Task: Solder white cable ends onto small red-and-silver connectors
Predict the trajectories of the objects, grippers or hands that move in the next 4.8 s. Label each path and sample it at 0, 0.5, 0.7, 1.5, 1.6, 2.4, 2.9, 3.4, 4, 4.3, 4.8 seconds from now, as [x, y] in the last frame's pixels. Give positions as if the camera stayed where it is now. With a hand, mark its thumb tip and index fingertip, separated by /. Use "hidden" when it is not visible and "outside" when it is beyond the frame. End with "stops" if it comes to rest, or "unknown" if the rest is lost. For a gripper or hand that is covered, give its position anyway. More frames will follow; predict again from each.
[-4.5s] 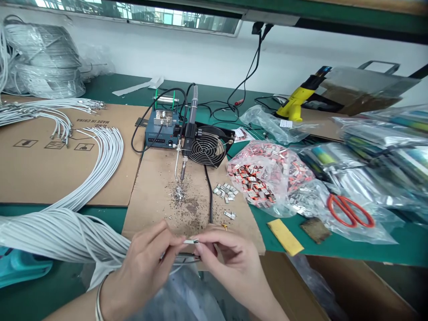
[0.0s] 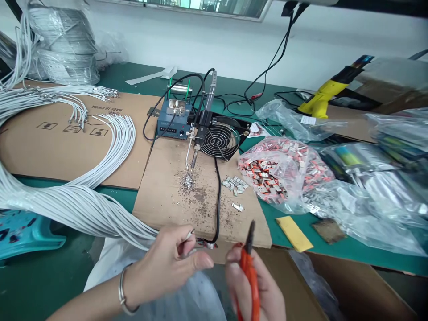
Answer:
red-handled scissors: [247, 267] [283, 250] [297, 244] [354, 217] stops
white cable: [187, 237] [191, 230] [190, 225] [193, 227] [193, 225] [152, 199] [155, 189] [157, 188] stops
red-and-silver connector: hidden hidden hidden hidden hidden hidden [212, 187] [193, 176] [195, 172] stops
left hand: [210, 252]/[182, 258] [200, 231]/[193, 240] [200, 226]/[189, 236] [204, 228]/[189, 234] [204, 227]/[189, 233] [184, 188]/[173, 192] [190, 176]/[182, 184] [189, 175]/[191, 181] [190, 174]/[190, 181] [190, 173]/[191, 179] [190, 173]/[190, 178]

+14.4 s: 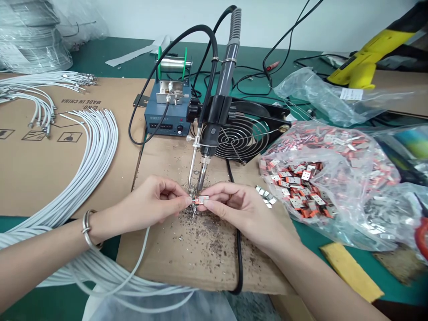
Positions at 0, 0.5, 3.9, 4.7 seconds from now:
white cable: hidden hidden outside [191, 313]
left hand: [194, 199]/[190, 210] [195, 200]/[190, 210] [17, 151]/[25, 169] outside
right hand: [200, 203]/[199, 198] [201, 203]/[200, 198] [359, 226]/[346, 221] [208, 289]/[205, 280]

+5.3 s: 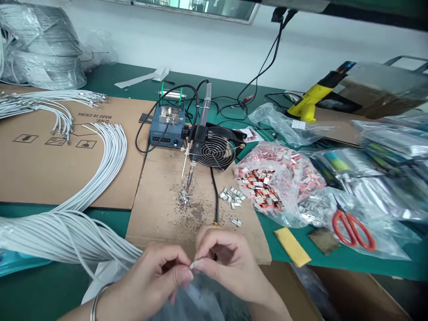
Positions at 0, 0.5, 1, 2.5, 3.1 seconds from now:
white cable: [191, 267] [180, 265] [183, 277] outside [180, 296]
left hand: [196, 266]/[184, 284] [179, 256]/[177, 283] [186, 282]/[186, 283] outside [177, 295]/[183, 302]
right hand: [190, 263]/[196, 266] [183, 264]/[182, 265] [192, 279]/[198, 292] [208, 297]/[209, 304] [185, 295]/[187, 305]

